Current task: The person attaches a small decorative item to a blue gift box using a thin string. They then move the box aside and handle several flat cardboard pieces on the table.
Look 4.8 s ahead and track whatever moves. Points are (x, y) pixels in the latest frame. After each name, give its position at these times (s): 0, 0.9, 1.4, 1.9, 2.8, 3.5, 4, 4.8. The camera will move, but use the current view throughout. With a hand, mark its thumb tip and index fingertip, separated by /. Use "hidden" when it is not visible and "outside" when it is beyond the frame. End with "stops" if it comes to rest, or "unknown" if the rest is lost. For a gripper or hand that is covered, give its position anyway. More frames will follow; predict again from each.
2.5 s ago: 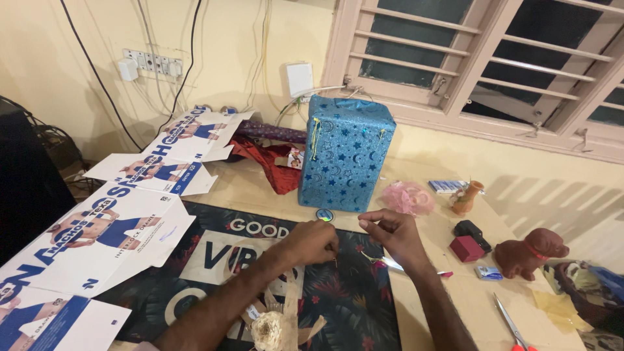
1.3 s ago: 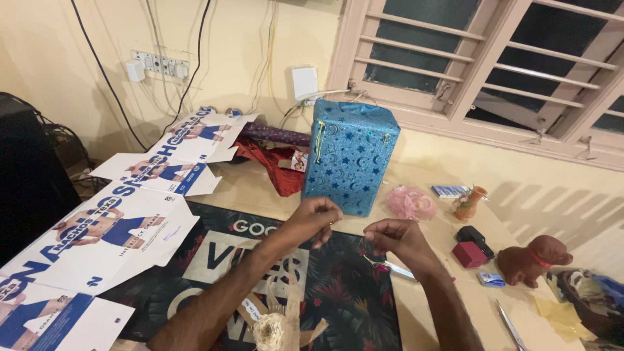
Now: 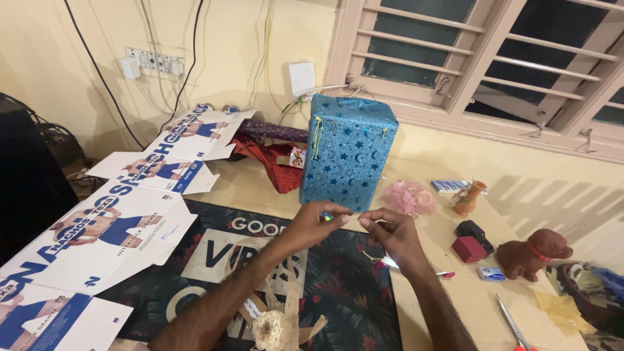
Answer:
thin pale string: (354, 214) (356, 224) (354, 222) (356, 239) (353, 222) (354, 228) stops
left hand: (346, 219)/(349, 215) (353, 224)/(355, 227) (351, 221)/(357, 223) (356, 227)/(360, 230) (350, 218)/(350, 223) (351, 224)/(353, 224) (351, 226)/(351, 227) (348, 222)/(348, 222)
right hand: (363, 223)/(360, 221) (361, 221)/(359, 225) (361, 222)/(359, 217) (367, 226)/(361, 222) (360, 227)/(357, 226) (361, 226)/(358, 223) (361, 227)/(358, 224) (365, 231)/(363, 234)

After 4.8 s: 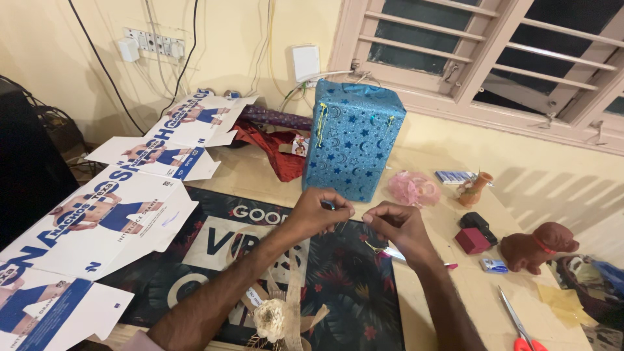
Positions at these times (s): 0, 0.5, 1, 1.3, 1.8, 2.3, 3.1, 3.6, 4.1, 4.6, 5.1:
thin pale string: (353, 219) (356, 212) (359, 212) (358, 218) (356, 217) (357, 222) (345, 225) (354, 240) (355, 240) (359, 227) (361, 229)
small gold ribbon piece: (373, 247) (373, 247) (373, 247) (373, 247) (373, 247) (373, 247) (374, 249) (361, 229) stops
left hand: (352, 211)/(351, 212) (353, 214)/(356, 207) (357, 213)/(360, 209) (356, 214)/(362, 205) (356, 211)/(357, 208) (353, 206)/(355, 205) (350, 205)/(345, 209) (356, 225)/(355, 224) (359, 224)/(359, 229) (357, 228)/(352, 232) (354, 235)/(347, 234)
right hand: (368, 221)/(366, 224) (363, 215)/(357, 213) (365, 214)/(361, 214) (365, 220)/(360, 223) (367, 213)/(359, 215) (360, 218)/(356, 219) (386, 244)/(384, 244) (369, 222)/(366, 227) (367, 214)/(364, 218) (368, 211)/(371, 215) (368, 217)/(379, 239)

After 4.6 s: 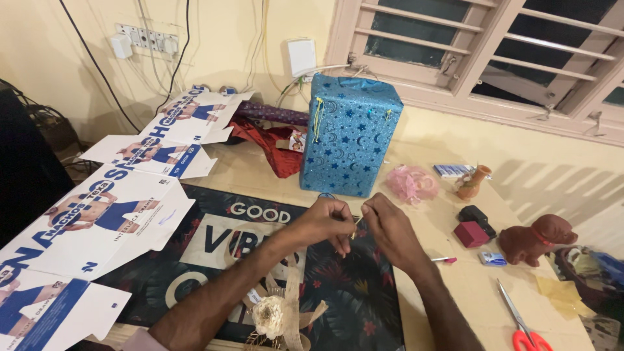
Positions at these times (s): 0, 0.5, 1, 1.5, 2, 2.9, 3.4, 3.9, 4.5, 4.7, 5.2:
small gold ribbon piece: (355, 230) (356, 226) (351, 230) (356, 223) (358, 225) (360, 221) (362, 219) (358, 228) stops
right hand: (366, 207)/(370, 211) (366, 213)/(378, 235) (359, 231)/(351, 214) (371, 218)/(370, 219) (373, 222)/(369, 225) (375, 211)/(387, 233) (373, 213)/(383, 234) (370, 216)/(369, 235) (368, 213)/(373, 235) (372, 206)/(376, 231) (365, 211)/(365, 236)

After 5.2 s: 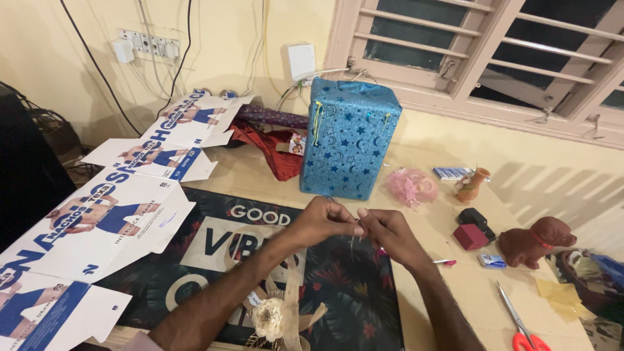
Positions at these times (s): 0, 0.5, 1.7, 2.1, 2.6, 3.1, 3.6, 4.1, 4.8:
thin pale string: (354, 234) (350, 234) (351, 228) (350, 217) (365, 221) (381, 175) (395, 132) (367, 133) (345, 173)
small gold ribbon piece: (355, 230) (352, 231) (351, 228) (350, 216) (365, 222) (381, 176) (395, 132) (367, 133) (345, 173)
left hand: (357, 232)/(356, 230) (356, 228)/(353, 225) (350, 220)/(353, 213) (351, 209)/(352, 209) (366, 206)/(366, 204) (403, 129)/(405, 123) (401, 124)/(402, 117) (372, 126)/(372, 122) (348, 163)/(348, 161)
right hand: (363, 212)/(364, 238) (372, 213)/(360, 223) (361, 220)/(354, 222) (366, 215)/(356, 213) (372, 212)/(364, 215) (403, 204)/(396, 199) (400, 207)/(395, 205) (398, 206)/(393, 205) (392, 211)/(387, 208)

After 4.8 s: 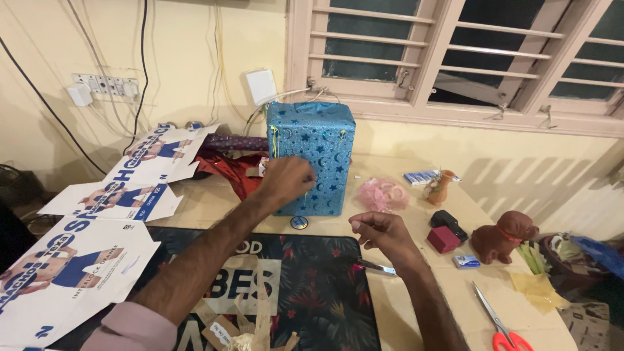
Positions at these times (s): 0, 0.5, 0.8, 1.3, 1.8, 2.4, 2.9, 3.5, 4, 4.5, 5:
pink and silver stapler: (380, 268) (380, 268) (380, 268) (363, 261) (314, 197) (310, 186) (313, 184) (313, 183) (310, 183) (334, 180) (350, 196)
left hand: (310, 183)/(310, 181) (304, 175)/(307, 178) (307, 172)/(313, 118) (313, 175)/(311, 116) (312, 174)/(311, 116) (310, 171)/(311, 119) (310, 169)/(312, 119) (312, 173)/(313, 119) (300, 168)/(314, 114) (287, 156)/(314, 114) (309, 187)/(312, 178)
right hand: (356, 226)/(353, 224) (356, 233)/(355, 230) (356, 261)/(355, 255) (362, 264)/(363, 255) (315, 205)/(319, 193) (310, 191)/(314, 183) (309, 187)/(324, 183) (310, 183)/(348, 158) (311, 184)/(347, 161) (337, 181)/(357, 163) (348, 183)/(353, 172)

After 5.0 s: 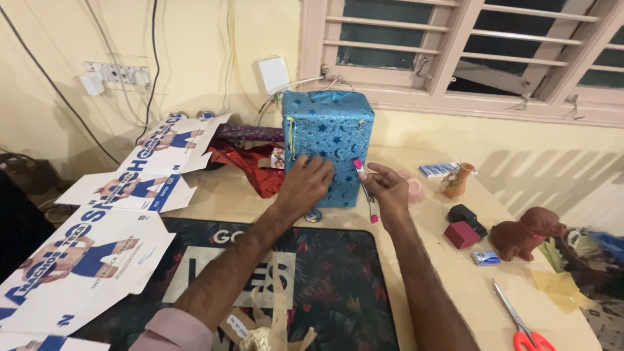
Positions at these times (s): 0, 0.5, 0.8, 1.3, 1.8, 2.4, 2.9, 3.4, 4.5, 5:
pink and silver stapler: (367, 191) (367, 190) (366, 185) (335, 179) (331, 175) (327, 173) stops
left hand: (323, 181)/(327, 172) (329, 180)/(325, 175) (338, 172)/(337, 170) (331, 161)/(330, 160) (327, 163)/(327, 165) (321, 161)/(324, 162) (319, 173)/(324, 165) (310, 178)/(330, 102) (314, 170)/(322, 111) (317, 165)/(324, 109)
right hand: (363, 177)/(368, 166) (365, 177)/(369, 166) (367, 172)/(366, 165) (331, 183)/(334, 172) (333, 179)/(336, 167) (330, 176)/(330, 165) (330, 177)/(331, 167) (325, 178)/(325, 168) (322, 172)/(382, 147) (318, 171)/(358, 147)

